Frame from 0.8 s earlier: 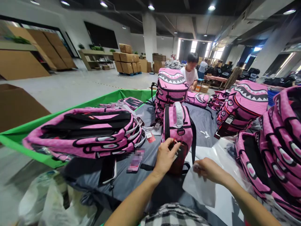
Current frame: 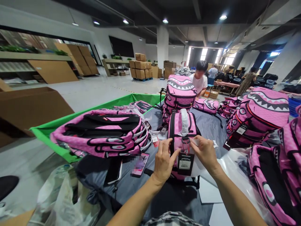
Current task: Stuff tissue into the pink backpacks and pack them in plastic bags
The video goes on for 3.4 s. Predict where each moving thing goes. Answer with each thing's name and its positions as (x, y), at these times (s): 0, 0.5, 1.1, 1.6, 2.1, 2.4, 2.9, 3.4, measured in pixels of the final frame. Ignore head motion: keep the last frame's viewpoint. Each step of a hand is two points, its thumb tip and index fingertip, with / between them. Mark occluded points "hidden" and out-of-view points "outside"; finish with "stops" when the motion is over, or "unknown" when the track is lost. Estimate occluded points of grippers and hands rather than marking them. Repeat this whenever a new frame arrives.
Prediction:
small white tissue sheet: (196, 162) (190, 157) (194, 151) (188, 153) (187, 151) (188, 153) (189, 151) (186, 150)
left hand: (176, 147)/(173, 139) (173, 135)/(173, 138) (176, 134)/(175, 140) (180, 135)/(172, 142) (176, 138)/(176, 141) (176, 139)/(179, 139) (183, 144)/(185, 141) (186, 132)/(185, 142)
right hand: (190, 140)/(191, 144) (194, 136)/(198, 142) (191, 131)/(198, 135) (180, 135)/(179, 139) (186, 135)/(180, 134) (183, 137)/(178, 138) (183, 135)/(181, 136) (190, 136)/(188, 138)

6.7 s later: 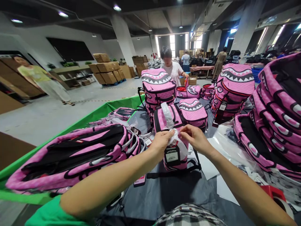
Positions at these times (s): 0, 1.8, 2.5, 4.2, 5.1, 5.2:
pink shark backpack: (171, 135) (180, 145) (190, 159) (183, 150) (185, 157) (185, 159)
left hand: (180, 130)/(175, 138) (174, 179)/(178, 179) (173, 129)/(167, 127) (160, 123)/(159, 123) (181, 125)/(179, 126) (180, 126)/(179, 125)
right hand: (180, 133)/(181, 133) (213, 157)/(210, 158) (174, 151)/(175, 144) (162, 127)/(156, 126) unknown

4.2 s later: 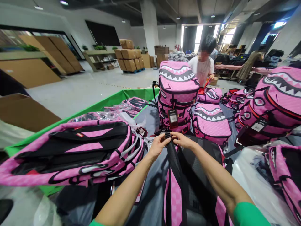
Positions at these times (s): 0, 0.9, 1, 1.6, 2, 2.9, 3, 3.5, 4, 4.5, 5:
pink shark backpack: (195, 182) (196, 187) (196, 188) (199, 186) (201, 185) (195, 178) (196, 177) (194, 183) (194, 183) (192, 182) (192, 185)
left hand: (172, 138)/(171, 135) (198, 142)/(194, 142) (195, 142)/(194, 139) (222, 167)/(225, 169) unknown

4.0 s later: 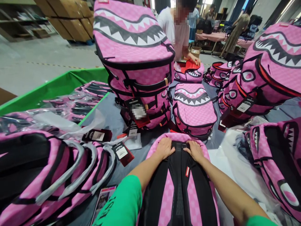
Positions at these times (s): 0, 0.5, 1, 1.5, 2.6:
pink shark backpack: (179, 182) (176, 180) (176, 185) (175, 171) (173, 189)
left hand: (174, 146)/(171, 144) (182, 159)/(178, 147) (181, 167)/(181, 161) (180, 215)/(178, 218) (170, 194)/(169, 176)
right hand: (184, 147)/(186, 144) (183, 142)/(186, 140) (183, 171)/(183, 159) (184, 178)/(182, 166) (179, 180)/(176, 167)

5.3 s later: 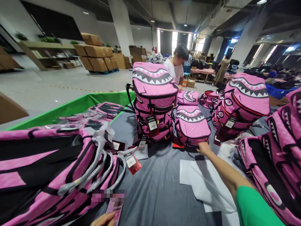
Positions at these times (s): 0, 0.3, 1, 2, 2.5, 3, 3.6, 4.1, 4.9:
pink shark backpack: (192, 126) (197, 124) hidden outside outside outside outside outside outside
right hand: (198, 146)/(198, 146) (203, 121)/(209, 123) unknown

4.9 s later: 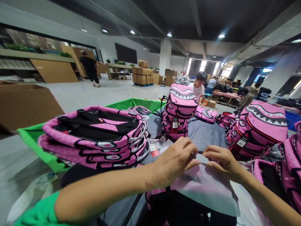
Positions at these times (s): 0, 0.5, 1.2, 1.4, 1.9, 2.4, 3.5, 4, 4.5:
pink shark backpack: (190, 195) (197, 198) (192, 217) (196, 220) (195, 224) outside (198, 200) (198, 205) (198, 203)
large white tissue sheet: (202, 182) (206, 191) (208, 225) outside outside outside (202, 172) (204, 168) (207, 167)
left hand: (204, 158)/(200, 159) (196, 172)/(192, 161) (179, 210)/(185, 198) (180, 211)/(183, 192) (174, 224)/(172, 218) outside (193, 191)/(185, 177) (188, 174)/(187, 173) (180, 163)/(191, 169)
right hand: (206, 164)/(201, 161) (217, 183)/(220, 175) (221, 220)/(211, 188) (226, 220)/(213, 196) outside/(210, 204) outside/(223, 222) (213, 176)/(221, 175) (221, 179)/(223, 174) (228, 180)/(222, 175)

